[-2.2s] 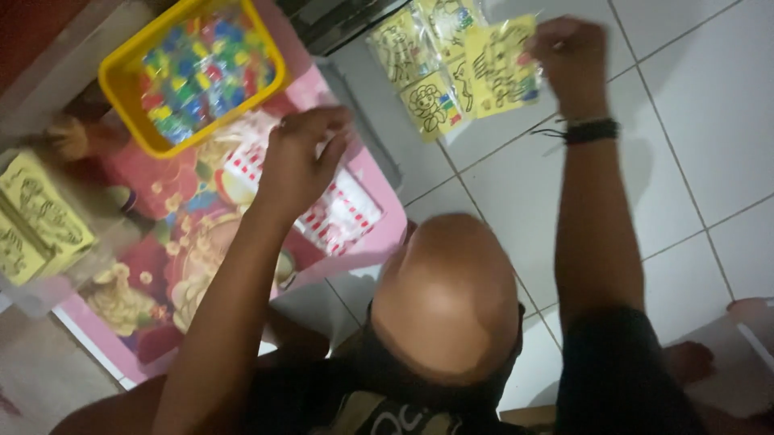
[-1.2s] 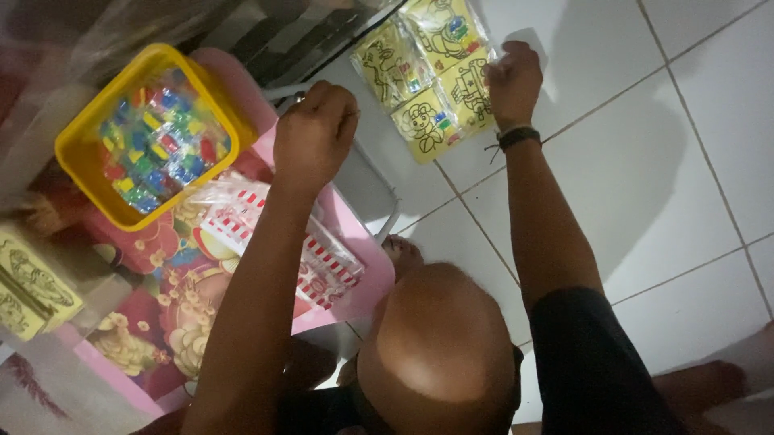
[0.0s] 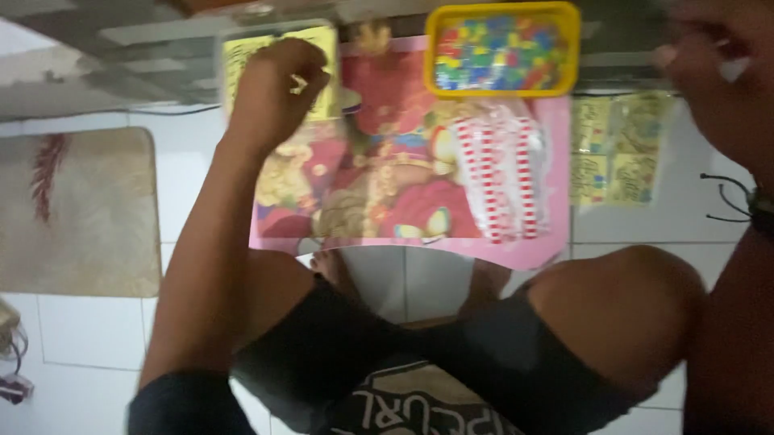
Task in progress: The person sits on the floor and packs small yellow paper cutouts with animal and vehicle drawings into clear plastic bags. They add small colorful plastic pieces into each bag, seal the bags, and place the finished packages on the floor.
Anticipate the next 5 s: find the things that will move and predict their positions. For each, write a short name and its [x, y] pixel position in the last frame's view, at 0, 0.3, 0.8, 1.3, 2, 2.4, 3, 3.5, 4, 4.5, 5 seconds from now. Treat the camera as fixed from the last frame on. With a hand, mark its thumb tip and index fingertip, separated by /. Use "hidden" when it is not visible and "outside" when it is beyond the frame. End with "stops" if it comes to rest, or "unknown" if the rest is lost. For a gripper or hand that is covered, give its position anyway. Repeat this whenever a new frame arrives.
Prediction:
clear plastic bag: hidden hidden hidden hidden [451, 126] [470, 122] [498, 86] [411, 36] [296, 89] [311, 89] [319, 86]
red-and-white striped pack of bags: [502, 173] [502, 173] [502, 173] [502, 173] [480, 170] [487, 180] [493, 171] [472, 189] stops
left hand: [320, 77]/[324, 69] [253, 95]/[246, 78] [248, 91]/[236, 71] [285, 101]/[289, 80] [443, 157]/[438, 113] [462, 120]/[445, 136] [466, 119]/[470, 112] [380, 84]/[389, 75] [261, 76]/[255, 66] [319, 104]/[321, 88] [312, 94]/[294, 72]
right hand: [668, 45]/[673, 54] [473, 122]/[476, 100] [483, 85]/[506, 88] [474, 77]/[519, 78] [469, 112]/[493, 118] [478, 94]/[481, 104] [536, 24]/[536, 37] outside/[501, 17] [336, 124]/[324, 75] [336, 101]/[351, 115] [367, 58]/[379, 90]

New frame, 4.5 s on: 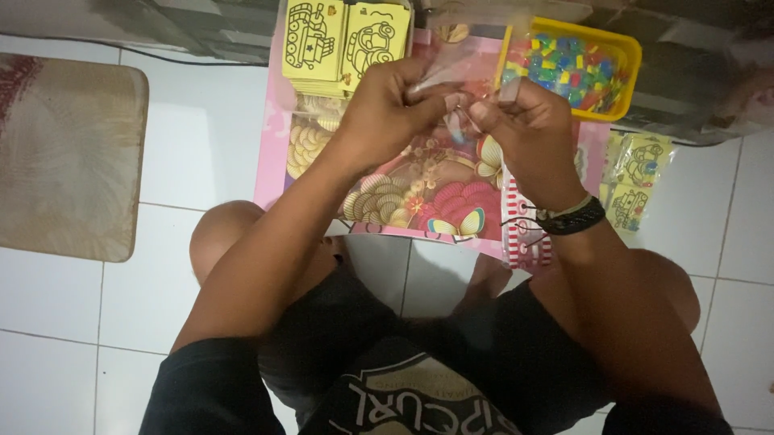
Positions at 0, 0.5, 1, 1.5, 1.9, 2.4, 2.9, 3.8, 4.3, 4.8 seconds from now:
clear plastic bag: [457, 87] [465, 86] [473, 115] [460, 135] [456, 138] [478, 120] [463, 133] [465, 133] [448, 126] [444, 167]
left hand: [465, 102]/[469, 89] [453, 92]/[452, 68] [468, 130]/[458, 112] [457, 134]/[446, 124] [434, 102]/[446, 89] [498, 189]/[506, 77] [472, 138]/[471, 118] [474, 126]/[463, 102] [472, 123]/[461, 71] [456, 161]/[475, 128]
right hand: [473, 104]/[481, 120] [524, 75]/[515, 105] [494, 98]/[505, 97] [495, 115]/[500, 97] [506, 108]/[491, 97] [506, 105]/[501, 102] [492, 113]/[505, 71] [482, 126]/[504, 103] [479, 131]/[493, 104] [476, 163]/[473, 149]

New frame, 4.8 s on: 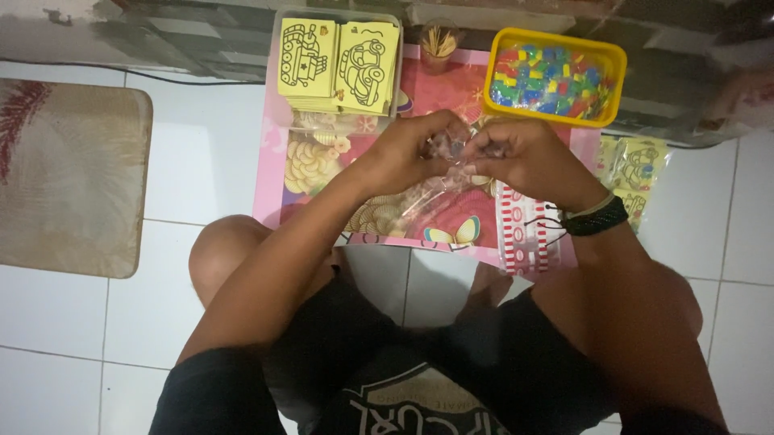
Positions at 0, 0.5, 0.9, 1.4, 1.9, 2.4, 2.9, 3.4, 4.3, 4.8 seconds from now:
clear plastic bag: [435, 175] [412, 190] [401, 201] [427, 210] [428, 212] [425, 210] [418, 197] [381, 173] [438, 167] [413, 163]
yellow card with tank drawing: [307, 57] [307, 57] [307, 57] [307, 57] [307, 57] [304, 61] [304, 39] [407, 0] [487, 54] [472, 58]
left hand: [448, 169]/[464, 137] [421, 161]/[429, 163] [414, 153]/[425, 161] [433, 179]/[443, 168] [434, 173]/[443, 172] [436, 187]/[438, 182] [424, 157]/[439, 157] [405, 116]/[398, 132] [456, 137]/[455, 134] [429, 138]/[432, 135]
right hand: [466, 171]/[462, 157] [430, 82]/[420, 78] [364, 112]/[361, 55] [329, 108]/[316, 71] [320, 95]/[324, 71] [332, 71]/[327, 69] [314, 31]/[317, 27] [427, 27]/[431, 14] [512, 95]/[535, 100] [482, 108]/[491, 79]

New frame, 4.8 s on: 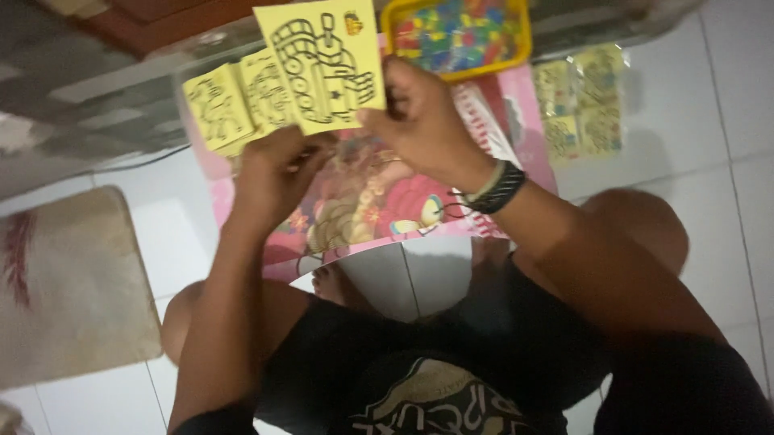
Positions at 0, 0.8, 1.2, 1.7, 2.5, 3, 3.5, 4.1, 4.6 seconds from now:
clear plastic bag: [327, 181] [343, 176] [330, 180] [350, 183] [342, 176] [338, 179] [346, 168] [272, 131] [246, 129]
yellow card with tank drawing: [324, 66] [367, 87] [371, 101] [373, 113] [353, 160] [347, 181] [351, 175] [286, 137] [266, 134]
left hand: [333, 151]/[334, 147] [328, 145]/[327, 149] [329, 149]/[327, 151] [351, 163]/[352, 164] [340, 139]/[337, 135] [334, 131]/[329, 132] [337, 144]/[335, 136] [253, 116]/[243, 107] [224, 116]/[213, 105]
right hand: [354, 110]/[349, 80] [394, 58]/[396, 53] [381, 81]/[392, 82] [381, 91]/[385, 89] [352, 121]/[343, 112] [350, 137]/[346, 133] [354, 131]/[352, 124] [440, 58]/[433, 32] [430, 51]/[416, 37]

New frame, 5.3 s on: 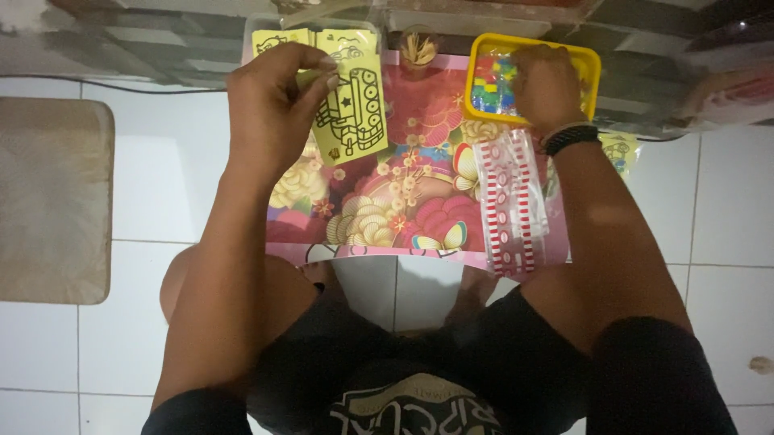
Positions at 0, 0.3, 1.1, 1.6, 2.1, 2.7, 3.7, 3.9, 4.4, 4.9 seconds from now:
clear plastic bag: [347, 104] [356, 107] [414, 166] [430, 183] [425, 179] [434, 138] [442, 84] [445, 99] [446, 105] [451, 122]
yellow card with tank drawing: [348, 114] [358, 118] [412, 173] [427, 189] [423, 185] [432, 140] [419, 87] [421, 102] [428, 106] [440, 122]
small packet of colorful pieces: hidden hidden [477, 116] [450, 156] [436, 168] [443, 142] [439, 108] [443, 121] [436, 129] [449, 144]
left hand: [331, 77]/[327, 70] [343, 87]/[340, 78] [416, 142]/[420, 138] [439, 161]/[441, 158] [439, 155]/[437, 152] [438, 149]/[414, 45] [417, 106]/[380, 116] [416, 118]/[367, 140] [423, 119]/[427, 115] [426, 131]/[362, 136]
right hand: [522, 78]/[512, 59] [538, 49]/[534, 50] [490, 121]/[497, 122] [464, 148]/[470, 148] [443, 144]/[448, 143] [458, 119]/[457, 124] [502, 104]/[514, 104] [506, 175]/[509, 112] [475, 198]/[461, 127] [489, 162]/[482, 119]

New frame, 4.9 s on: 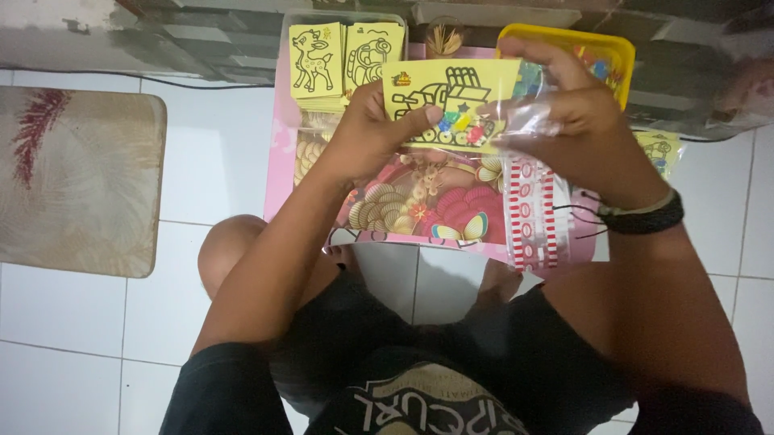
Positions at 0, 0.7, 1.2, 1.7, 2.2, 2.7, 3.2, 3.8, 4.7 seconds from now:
clear plastic bag: [462, 104] [458, 116] [419, 76] [447, 114] [448, 111] [446, 117] [443, 112] [446, 111] [415, 54]
yellow card with tank drawing: [451, 104] [458, 114] [414, 76] [447, 114] [448, 111] [446, 117] [441, 106] [444, 107] [398, 53]
small packet of colorful pieces: [460, 126] [456, 137] [543, 55] [456, 108] [456, 109] [457, 107] [472, 106] [475, 127] [575, 57]
left hand: [438, 114]/[377, 118] [445, 118]/[436, 78] [407, 85]/[422, 68] [437, 103]/[450, 110] [455, 126]/[454, 109] [445, 109]/[446, 103] [444, 132]/[457, 124] [466, 143]/[463, 122] [401, 69]/[386, 56]
right hand: [499, 143]/[492, 101] [465, 150]/[468, 135] [556, 56]/[559, 57] [470, 115]/[470, 108] [472, 109]/[467, 106] [467, 105]/[469, 132] [481, 107]/[478, 112] [461, 139]/[460, 112] [562, 61]/[569, 51]

